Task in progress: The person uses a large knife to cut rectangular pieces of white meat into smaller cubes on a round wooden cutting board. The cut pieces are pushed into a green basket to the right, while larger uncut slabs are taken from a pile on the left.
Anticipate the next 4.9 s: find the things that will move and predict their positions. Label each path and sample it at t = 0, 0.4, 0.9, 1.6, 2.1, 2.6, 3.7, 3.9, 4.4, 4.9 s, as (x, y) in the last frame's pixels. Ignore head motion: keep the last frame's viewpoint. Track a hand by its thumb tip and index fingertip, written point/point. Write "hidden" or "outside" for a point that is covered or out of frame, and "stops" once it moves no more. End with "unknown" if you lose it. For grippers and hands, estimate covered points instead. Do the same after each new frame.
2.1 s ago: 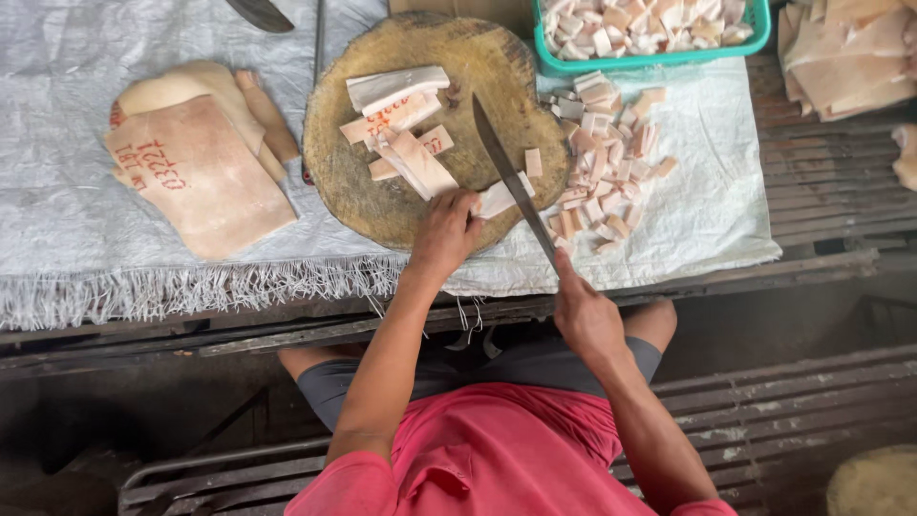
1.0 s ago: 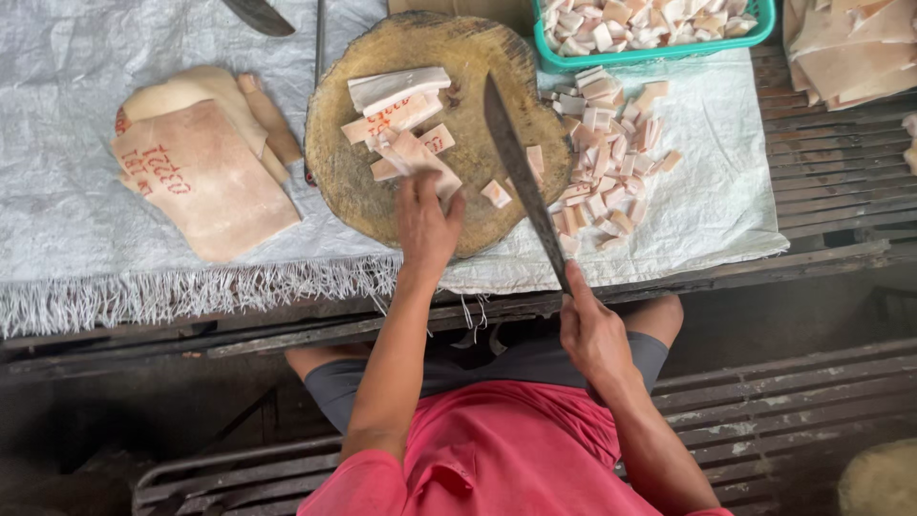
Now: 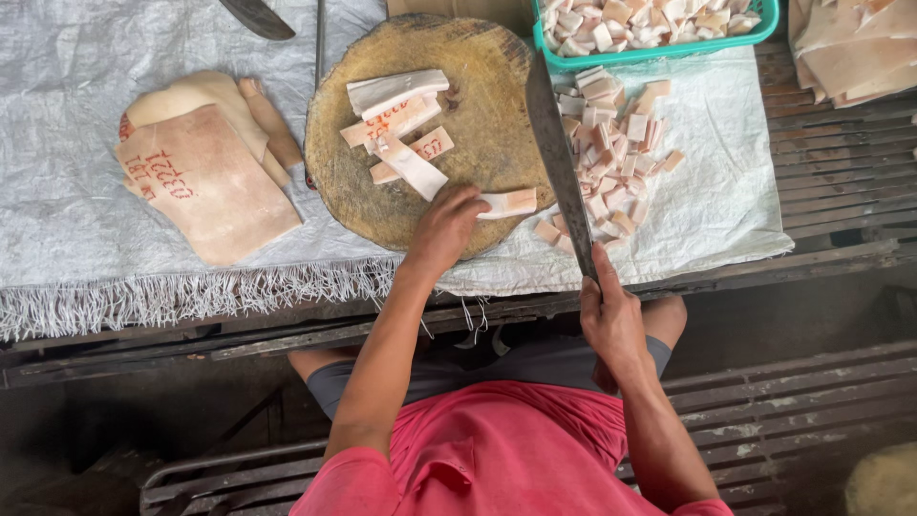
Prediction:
large knife with wooden handle: (560, 165) (521, 178) (512, 174) (533, 166) (526, 186) (609, 160) (611, 123) (532, 158) (547, 162) (531, 177)
white pork skin strip: (411, 166) (411, 166) (411, 166) (411, 166) (411, 166) (402, 159) (482, 200) (487, 197) (493, 198) (487, 205)
left hand: (479, 216)/(487, 207) (486, 225)/(480, 208) (489, 226)/(478, 207) (486, 224)/(480, 212) (469, 217)/(463, 201) (440, 180)/(413, 158) (465, 213)/(492, 195) (473, 214)/(490, 196) (480, 228)/(486, 203) (466, 237)/(468, 216)
right hand: (589, 285)/(601, 244) (566, 302)/(569, 257) (563, 293)/(560, 251) (582, 298)/(587, 256) (574, 312)/(580, 269) (620, 273)/(636, 237) (617, 286)/(644, 260) (581, 304)/(592, 266) (589, 289)/(598, 249) (579, 292)/(582, 252)

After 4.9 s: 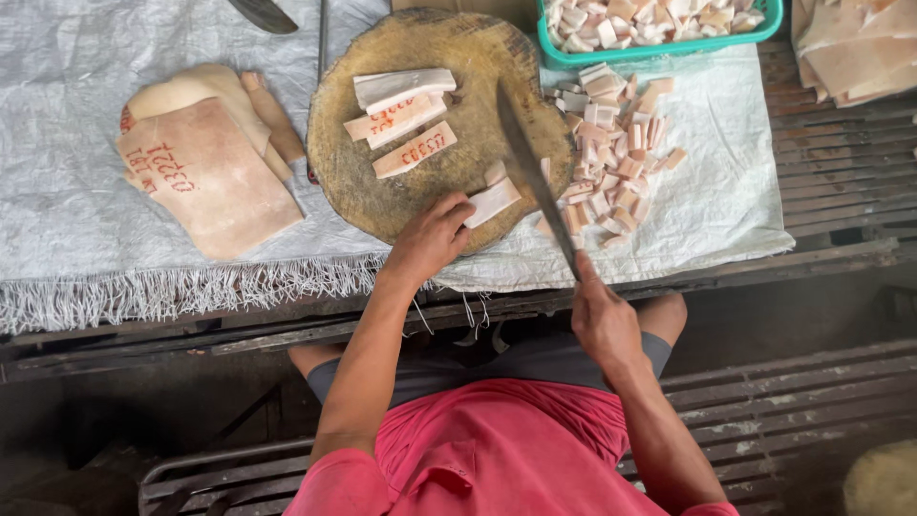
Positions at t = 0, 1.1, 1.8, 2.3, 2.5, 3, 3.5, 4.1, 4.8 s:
large knife with wooden handle: (533, 175) (512, 183) (522, 164) (518, 180) (495, 218) (575, 155) (528, 171) (551, 145) (510, 182)
red-stamped pork skin strip: (414, 151) (414, 151) (414, 151) (414, 151) (415, 148) (419, 159) (470, 203) (473, 205) (466, 213)
left hand: (467, 235)/(469, 214) (459, 227)/(468, 210) (462, 219)/(471, 207) (464, 209)/(466, 199) (416, 179)/(405, 156) (417, 187)/(403, 161) (465, 215)/(467, 201) (466, 222)/(462, 202) (454, 233)/(448, 212)
right hand: (581, 290)/(584, 250) (564, 294)/(567, 254) (575, 290)/(580, 252) (568, 301)/(574, 259) (559, 323)/(556, 283) (599, 272)/(612, 235) (565, 286)/(575, 245) (575, 290)/(590, 254) (565, 297)/(567, 256)

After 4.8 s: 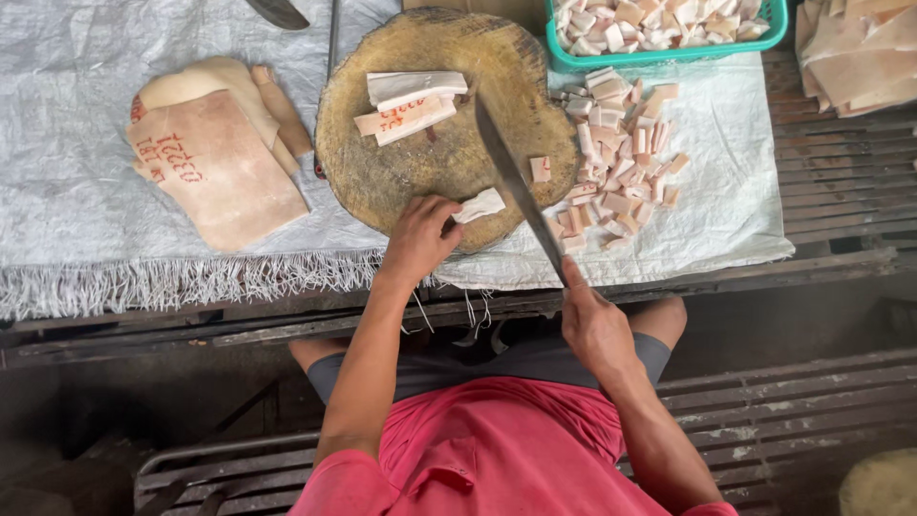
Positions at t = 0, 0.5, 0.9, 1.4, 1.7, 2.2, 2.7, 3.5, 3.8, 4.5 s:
large knife with wooden handle: (516, 183) (508, 193) (490, 208) (522, 209) (592, 150) (531, 167) (526, 166) (548, 122) (514, 184) (550, 135)
red-stamped pork skin strip: (397, 115) (397, 115) (397, 115) (398, 121) (405, 115) (427, 118) (493, 207) stops
left hand: (460, 233)/(454, 213) (467, 227)/(462, 215) (469, 229)/(464, 218) (408, 166)/(399, 133) (406, 136)/(392, 100) (419, 141)/(406, 125) (482, 226)/(481, 202) (464, 229)/(465, 206) (464, 230)/(465, 210) (479, 228)/(476, 213)
right hand: (568, 298)/(570, 257) (562, 304)/(562, 264) (553, 314)/(550, 273) (571, 298)/(580, 257) (604, 263)/(619, 224) (545, 266)/(541, 248) (541, 274)/(543, 235) (579, 280)/(595, 243) (562, 295)/(564, 254) (582, 295)/(597, 259)

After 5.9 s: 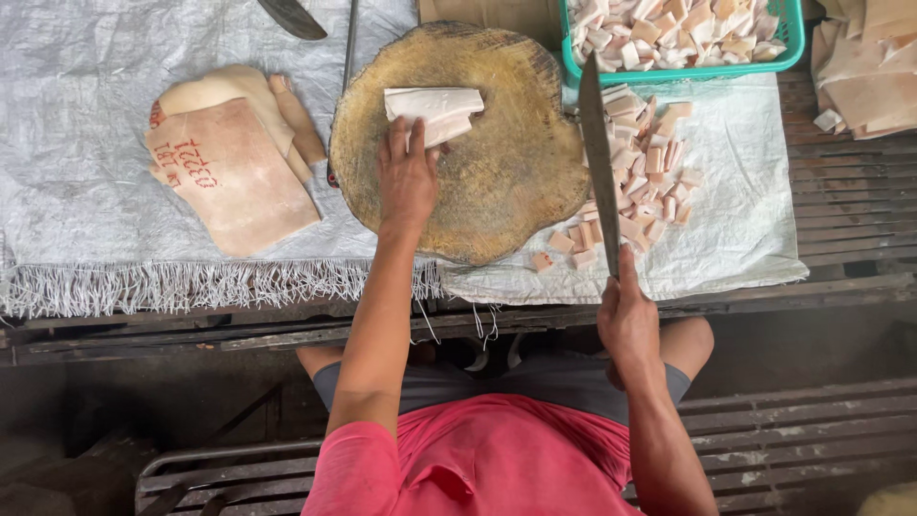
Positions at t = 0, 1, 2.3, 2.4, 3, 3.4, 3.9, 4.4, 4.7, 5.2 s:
large knife with wooden handle: (600, 165) (545, 183) (575, 140) (522, 191) (523, 189) (506, 198) (508, 213) (499, 199) (491, 233) (582, 176)
white pork skin strip: (433, 102) (446, 85) (493, 218) (497, 213) (489, 214) (491, 210) (485, 220) (491, 205) (493, 217) hidden
left hand: (435, 155)/(416, 123) (426, 109)/(427, 95) (473, 251)/(470, 227) (476, 249)/(474, 227) (478, 246)/(477, 227) (487, 242)/(484, 227) (487, 240)/(483, 225) (486, 247)/(480, 228) (425, 191)/(420, 167) (437, 165)/(412, 138)
right hand: (611, 283)/(628, 246) (569, 287)/(579, 251) (591, 305)/(615, 270) (569, 313)/(570, 270) (575, 308)/(577, 267) (563, 312)/(561, 269) (562, 321)/(563, 282) (558, 321)/(560, 277) (551, 336)/(550, 293) (598, 295)/(614, 257)

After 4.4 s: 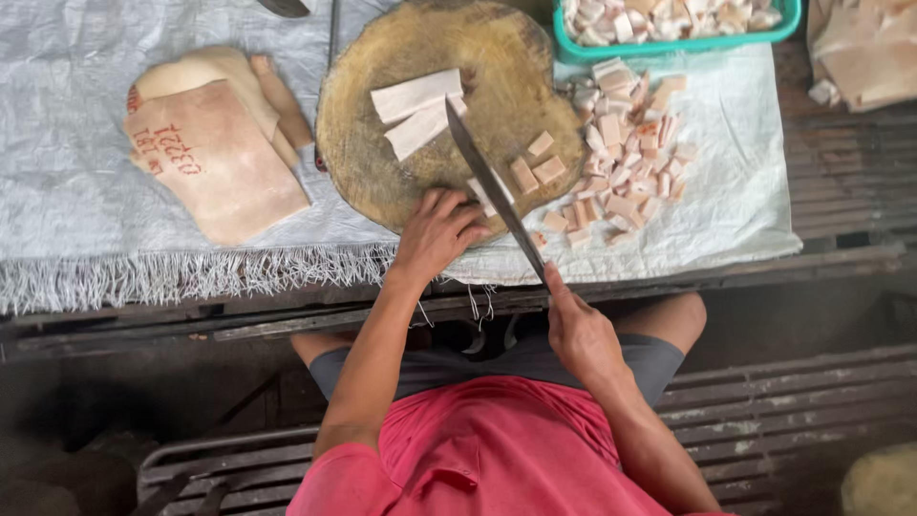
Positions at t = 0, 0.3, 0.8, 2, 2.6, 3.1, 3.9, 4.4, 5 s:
large knife with wooden handle: (491, 189) (485, 223) (575, 164) (577, 131) (494, 197) (488, 205) (504, 202) (601, 142) (544, 162)
white pork skin strip: (423, 129) (424, 132) (430, 129) (487, 203) (483, 206) (481, 208) (478, 206) hidden hidden
white pork skin strip: (417, 95) (417, 95) (417, 95) (417, 95) (417, 95) (417, 95) (417, 95) (426, 108) (495, 194)
left hand: (481, 238)/(473, 218) (417, 183)/(411, 159) (429, 157)/(402, 130) (469, 230)/(468, 209) (465, 233)/(468, 210) (469, 233)/(468, 217) (448, 218)/(448, 206) (429, 130)/(407, 82) (480, 210)/(486, 193)
right hand: (554, 310)/(555, 265) (548, 324)/(546, 282) (593, 282)/(608, 244) (598, 303)/(619, 269) (554, 312)/(549, 272) (544, 318)/(543, 277) (559, 324)/(566, 278) (614, 255)/(630, 217) (568, 270)/(576, 241)

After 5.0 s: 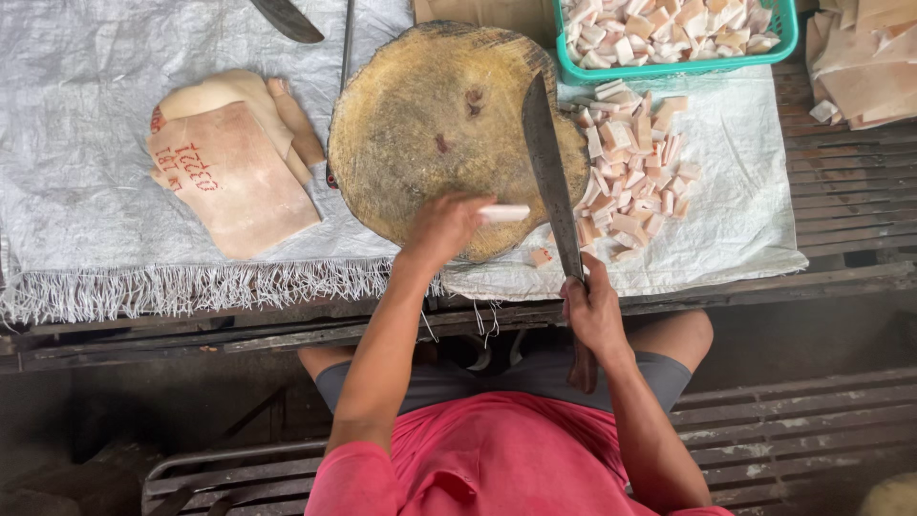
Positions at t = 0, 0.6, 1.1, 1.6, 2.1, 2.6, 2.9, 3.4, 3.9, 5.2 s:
large knife with wooden handle: (549, 175) (528, 165) (542, 170) (542, 169) (534, 159) (526, 157) (485, 214) (519, 205) (456, 149) (441, 111)
white pork skin strip: (496, 212) (494, 216) (485, 227) (486, 228) (485, 222) (482, 220) (481, 223) hidden hidden hidden
red-stamped pork skin slab: (234, 179) (234, 179) (234, 179) (234, 179) (234, 179) (234, 179) (234, 179) (234, 179) (234, 179) (155, 95)
left hand: (485, 222)/(491, 205) (497, 239)/(490, 199) (472, 250)/(469, 226) (472, 252)/(473, 230) (475, 245)/(473, 228) (476, 243)/(471, 226) (474, 241)/(470, 225) (455, 233)/(451, 224) (427, 201)/(426, 189) (363, 158)/(348, 132)
right hand: (572, 282)/(580, 253) (573, 299)/(581, 261) (584, 308)/(593, 264) (584, 308)/(592, 268) (581, 309)/(591, 270) (578, 315)/(590, 277) (547, 318)/(544, 277) (571, 308)/(571, 271) (504, 267)/(507, 226) (478, 242)/(488, 195)

